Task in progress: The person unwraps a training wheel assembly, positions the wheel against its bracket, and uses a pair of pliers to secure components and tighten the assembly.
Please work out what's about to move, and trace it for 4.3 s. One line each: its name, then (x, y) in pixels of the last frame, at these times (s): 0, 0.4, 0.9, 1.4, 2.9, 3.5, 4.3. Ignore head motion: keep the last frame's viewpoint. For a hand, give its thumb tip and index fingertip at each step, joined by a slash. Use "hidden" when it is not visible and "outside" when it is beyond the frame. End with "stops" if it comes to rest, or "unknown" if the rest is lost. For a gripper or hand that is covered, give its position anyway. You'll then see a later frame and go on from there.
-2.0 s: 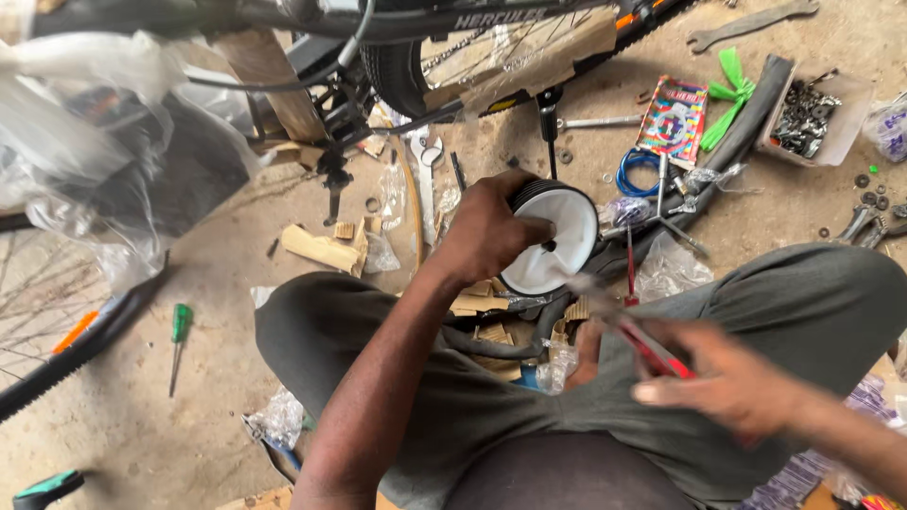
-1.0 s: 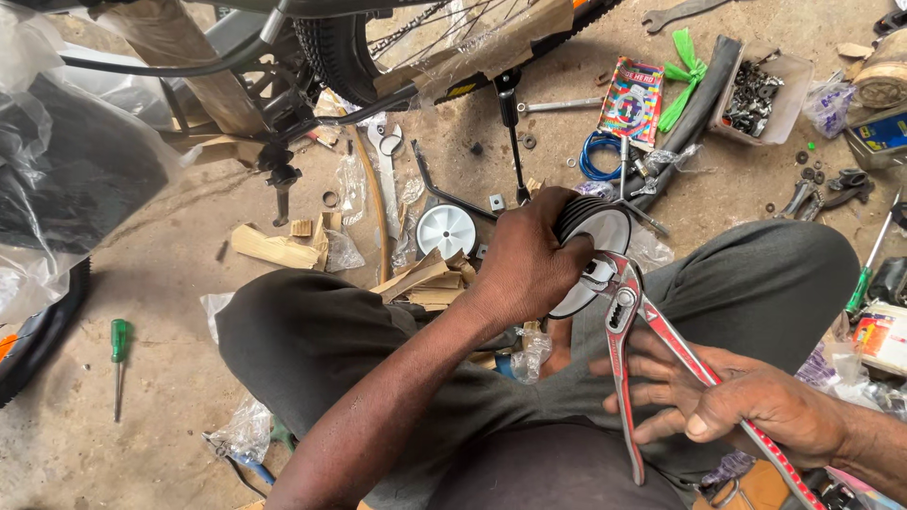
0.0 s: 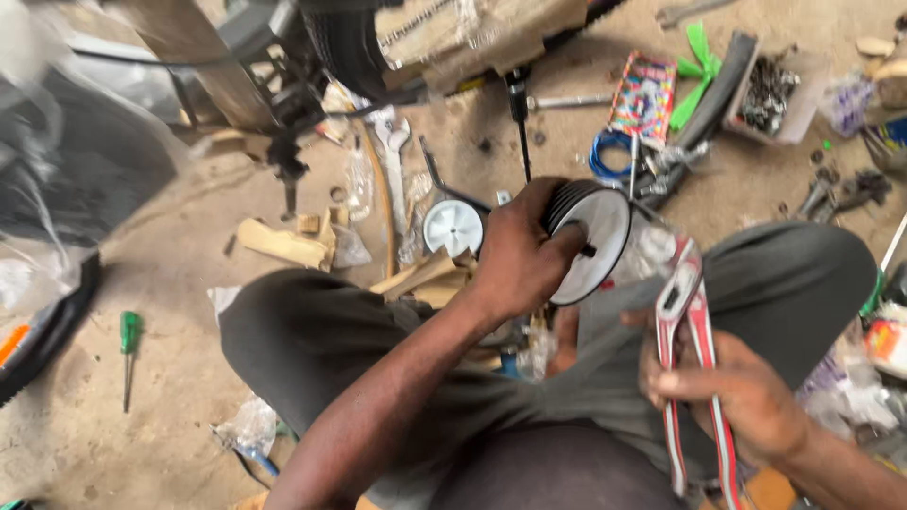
white training wheel with attached black bracket: (585, 245) (529, 214) (494, 163) (512, 194) (354, 254) (469, 221) (488, 242)
red-handled slip-joint pliers: (687, 340) (651, 330) (605, 226) (609, 214) (576, 209) (632, 308) (529, 361)
left hand: (580, 228)/(573, 191) (527, 197)/(515, 161) (471, 163)/(476, 138) (469, 180)/(492, 169) (230, 287)/(301, 214) (351, 199)/(443, 176) (396, 214)/(452, 202)
right hand: (668, 374)/(629, 323) (638, 337)/(615, 312) (629, 199)/(620, 203) (599, 202)/(593, 209) (565, 190)/(562, 197) (614, 341)/(596, 286) (573, 454)/(505, 358)

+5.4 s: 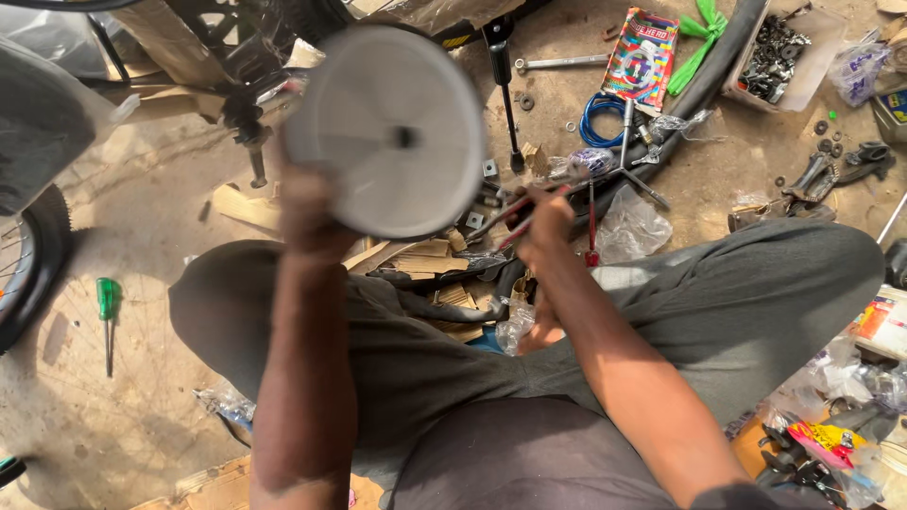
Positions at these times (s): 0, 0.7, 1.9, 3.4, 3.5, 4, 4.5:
white training wheel with attached black bracket: (394, 135) (79, 179) outside (477, 136) (484, 137) (502, 152) (503, 162)
red-handled slip-joint pliers: (531, 210) (539, 189) stops
small black axle cap: hidden hidden hidden (537, 96) (523, 128) (534, 148) hidden
left hand: (353, 179)/(328, 112) (129, 237)/outside (81, 255)/outside (464, 149)/(467, 128) (479, 144)/(472, 135) (509, 151)/(493, 134) (518, 159)/(498, 127)
right hand: (532, 192)/(532, 193) (478, 188)/(491, 175) (412, 259)/(412, 238) (554, 108)/(555, 86) (532, 138)/(531, 106) (534, 165)/(528, 131) (535, 173)/(534, 145)

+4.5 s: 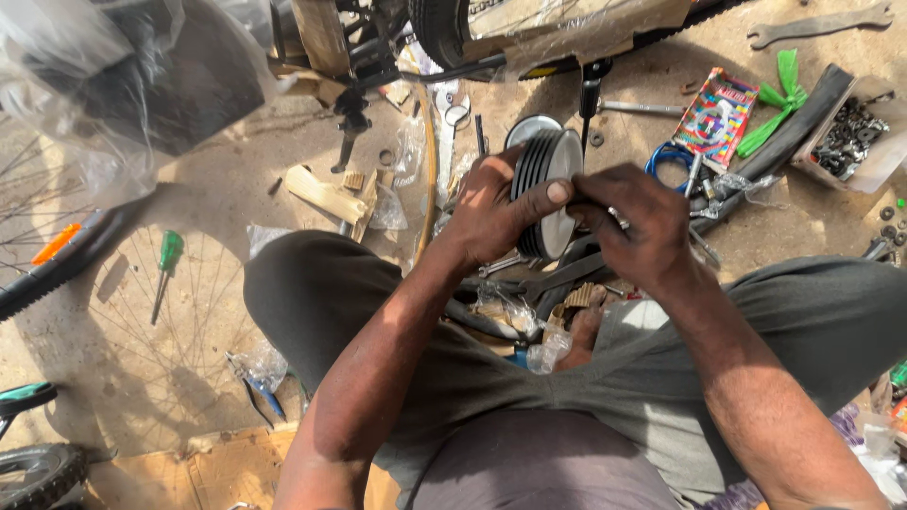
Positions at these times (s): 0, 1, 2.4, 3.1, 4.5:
white training wheel with attached black bracket: (548, 193) (557, 198) (577, 152) (537, 162) (546, 184)
small black axle cap: hidden hidden (608, 149) (576, 160) (583, 188)
long flat dark spanner: (567, 275) (567, 275) (567, 275) (568, 293) (685, 225)
left hand: (567, 191)/(545, 161) (573, 204)/(550, 184) (565, 177)/(550, 149) (543, 176)/(541, 171) (560, 202)/(546, 198)
right hand: (575, 207)/(580, 182) (570, 196)/(575, 183) (607, 274)/(605, 264) (597, 293)/(597, 280) (600, 263)/(599, 258)

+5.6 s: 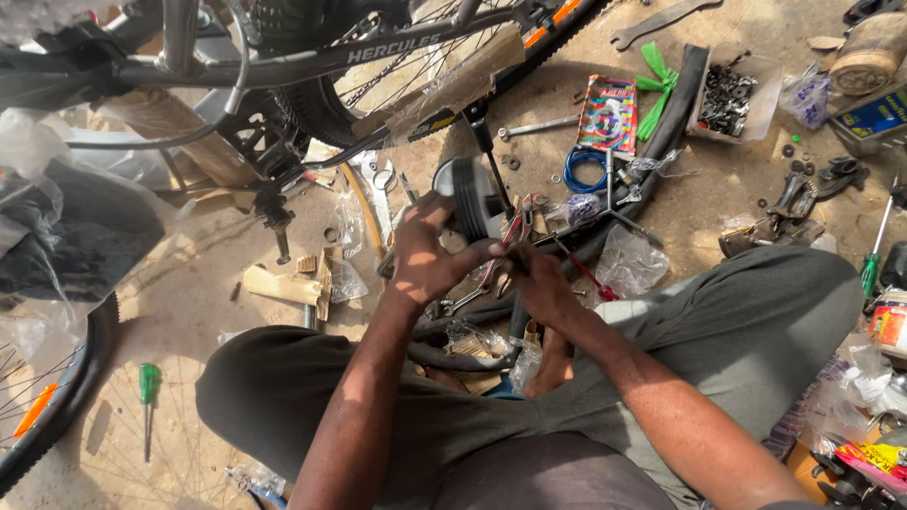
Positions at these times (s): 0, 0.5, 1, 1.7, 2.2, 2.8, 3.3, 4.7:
white training wheel with attached black bracket: (475, 200) (434, 195) (366, 262) (394, 226) (302, 201) stops
bent black metal bracket: (408, 188) (408, 188) (408, 188) (440, 263) (388, 261) (420, 121) (366, 139) (460, 210)
small black axle cap: (495, 205) (452, 188) hidden hidden hidden hidden hidden hidden
long flat dark spanner: (519, 259) (580, 215) (631, 214) stops
left hand: (504, 250)/(465, 209) (469, 257)/(437, 200) (377, 308)/(353, 299) (408, 254)/(389, 250) (371, 200)/(381, 214) (445, 180)/(445, 165) (455, 195)/(462, 206) (464, 226)/(459, 221)
right hand: (520, 253)/(516, 250) (613, 195)/(631, 205) (480, 243)/(480, 222) (495, 260)/(493, 257) (448, 295)/(435, 285) (562, 166)/(564, 151) (558, 171)/(567, 166) (480, 191)/(480, 186)

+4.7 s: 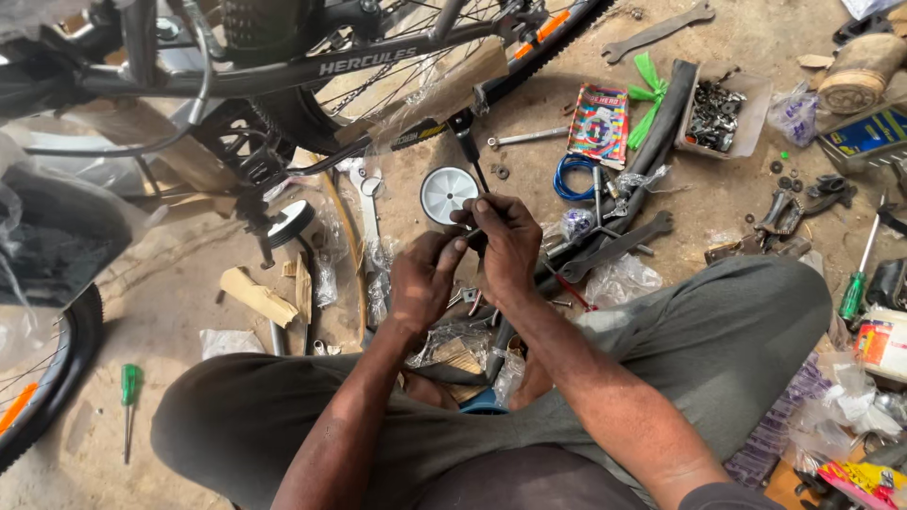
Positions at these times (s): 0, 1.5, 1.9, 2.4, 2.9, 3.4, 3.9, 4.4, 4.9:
white training wheel with black ribbed tyre: (449, 195) (449, 195) (449, 195) (478, 229) (508, 196) (503, 194) (495, 162) (454, 194) (446, 214)
bent black metal bracket: (462, 238) (434, 236) (444, 214) (451, 218) (459, 213) (467, 216) (447, 204) (445, 208) (436, 225)
left hand: (462, 241)/(457, 235) (425, 229)/(422, 214) (438, 220)/(436, 202) (453, 222)/(447, 208) (461, 219)/(457, 203) (471, 223)/(465, 209) (447, 212)/(441, 198) (447, 217)/(440, 204) (435, 227)/(433, 230)
right hand: (478, 205)/(478, 200) (461, 236)/(449, 208) (476, 223)/(474, 201) (496, 224)/(506, 218) (485, 195)/(474, 191) (493, 181)/(480, 179) (527, 141)/(533, 123) (475, 200)/(481, 155) (470, 206)/(471, 195)

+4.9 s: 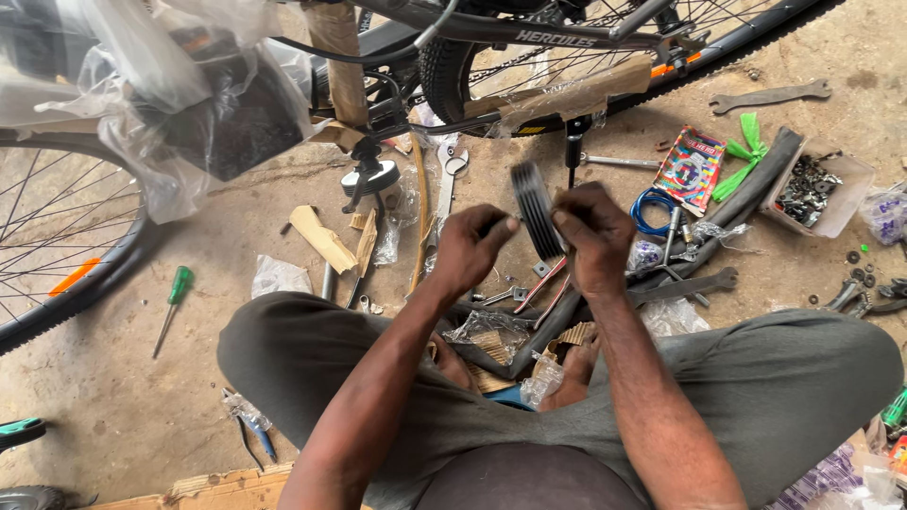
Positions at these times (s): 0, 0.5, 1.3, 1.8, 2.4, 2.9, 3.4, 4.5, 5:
white training wheel with black ribbed tyre: (536, 211) (647, 158) (576, 163) (614, 155) (543, 151) (520, 134) (514, 148) (532, 140) (522, 131)
bent black metal bracket: (513, 221) (521, 243) (525, 242) (526, 242) (510, 227) (493, 219) (489, 228) (505, 226) (500, 222)
clear plastic tub of nuts and bolts: (813, 190) (813, 190) (813, 190) (813, 190) (863, 224) (768, 310) stops
left hand: (516, 222)/(509, 225) (542, 254)/(538, 241) (523, 214)/(526, 205) (487, 185)/(482, 190) (460, 180)/(447, 160) (456, 171)/(446, 124) (445, 180)/(443, 134) (468, 173)/(441, 118) (456, 169)/(437, 119)
right hand: (556, 212)/(560, 202) (601, 273)/(578, 170) (743, 256)/(729, 227) (809, 293)/(826, 287) (814, 275)/(809, 279) (706, 347)/(706, 347) (720, 300)/(740, 298) (747, 313)/(746, 295) (755, 340)/(753, 346)

